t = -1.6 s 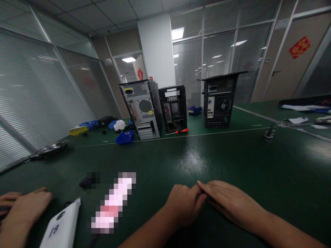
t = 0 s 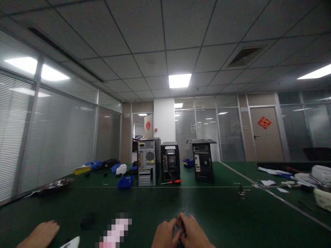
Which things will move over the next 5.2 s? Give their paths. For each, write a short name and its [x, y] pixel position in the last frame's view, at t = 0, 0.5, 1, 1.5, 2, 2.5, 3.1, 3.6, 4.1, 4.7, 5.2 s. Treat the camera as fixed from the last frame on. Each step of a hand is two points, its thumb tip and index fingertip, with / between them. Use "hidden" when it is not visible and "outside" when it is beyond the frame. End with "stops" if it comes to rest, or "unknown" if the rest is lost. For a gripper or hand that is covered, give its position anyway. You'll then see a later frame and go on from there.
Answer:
small gray metal part: [180, 224] [181, 227] [183, 231] hidden hidden hidden hidden hidden hidden hidden [225, 217]
left hand: [179, 234]/[179, 230] [179, 228]/[178, 235] [180, 236]/[179, 235] [180, 239]/[181, 236] [173, 225]/[173, 226] [173, 224]/[173, 225] [175, 226]/[175, 226] [175, 225]/[176, 226] [175, 228]/[176, 228] [175, 230]/[176, 230] [175, 231]/[176, 231]
right hand: [185, 236]/[178, 227] [181, 231]/[178, 230] [182, 223]/[180, 227] [180, 226]/[179, 230] [204, 208]/[202, 212] [215, 208]/[212, 209] [215, 206]/[214, 207] [213, 209]/[211, 208] [214, 211]/[213, 211] [223, 213]/[222, 211] [224, 220]/[224, 209]

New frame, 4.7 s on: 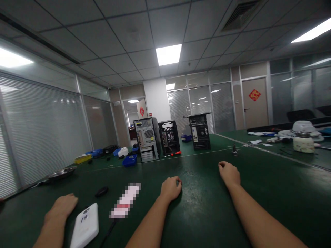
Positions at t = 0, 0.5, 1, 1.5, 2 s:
small gray metal part: hidden [221, 168] [190, 177] [185, 181] [197, 171]
right hand: [219, 165]/[219, 164] [220, 170]/[221, 163] [192, 180]/[186, 174] [189, 184]/[181, 176] [198, 176]/[193, 168]

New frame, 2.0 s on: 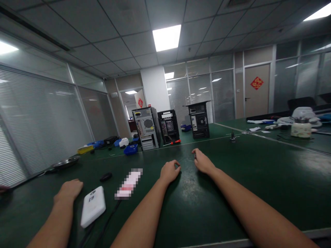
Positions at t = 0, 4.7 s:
left hand: [180, 168]/[179, 166] [208, 163]/[208, 166]

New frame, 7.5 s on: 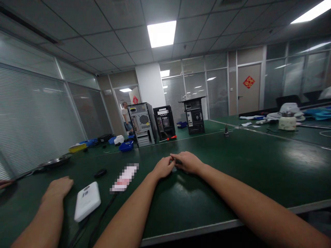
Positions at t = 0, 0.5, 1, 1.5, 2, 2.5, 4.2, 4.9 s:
small gray metal part: [176, 161] [179, 159] [196, 151] [210, 145] [222, 139] [227, 146] stops
left hand: [175, 161]/[176, 164] [177, 164]/[176, 165] [178, 161]/[176, 167] [178, 163]/[177, 169] [178, 164]/[177, 169] [179, 164]/[177, 169] [149, 159]/[141, 161] [169, 164]/[165, 160]
right hand: [177, 165]/[171, 154] [181, 162]/[177, 158] [177, 166]/[177, 162] [206, 145]/[208, 142] [220, 138]/[220, 138] [225, 140]/[227, 140] [221, 138]/[221, 138] [223, 139]/[224, 139]

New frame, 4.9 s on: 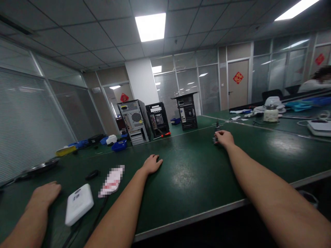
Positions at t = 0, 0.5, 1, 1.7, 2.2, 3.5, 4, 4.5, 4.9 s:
small gray metal part: [216, 140] [215, 140] [215, 140] [215, 140] [213, 139] [212, 141] [207, 139] [173, 155] [173, 156]
left hand: [163, 160]/[159, 156] [163, 160]/[159, 156] [163, 160]/[159, 156] [163, 160]/[159, 156] [163, 160]/[159, 156] [163, 160]/[159, 156] [162, 160]/[159, 156] [170, 156]/[170, 156] [171, 157]/[171, 160]
right hand: [214, 133]/[215, 133] [212, 135]/[213, 135] [213, 135]/[213, 134] [211, 134]/[213, 135] [210, 135]/[212, 136] [210, 137]/[211, 137] [206, 142]/[203, 136] [174, 157]/[167, 154] [174, 159]/[169, 157]

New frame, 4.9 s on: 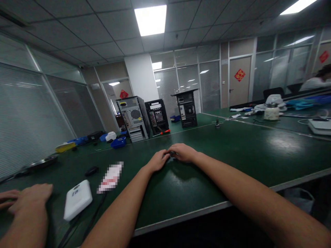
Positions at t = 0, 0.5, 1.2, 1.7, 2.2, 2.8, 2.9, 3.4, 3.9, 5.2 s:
small gray metal part: [171, 153] [185, 143] [171, 154] [171, 154] [171, 153] [171, 154] [170, 153] [170, 154] [170, 154] hidden
right hand: [172, 156]/[167, 154] [184, 147]/[179, 140] [174, 156]/[168, 152] [174, 156]/[167, 152] [174, 156]/[166, 150] [174, 156]/[166, 151] [174, 156]/[166, 150] [173, 156]/[166, 151] [173, 157]/[166, 151] [202, 136]/[204, 134]

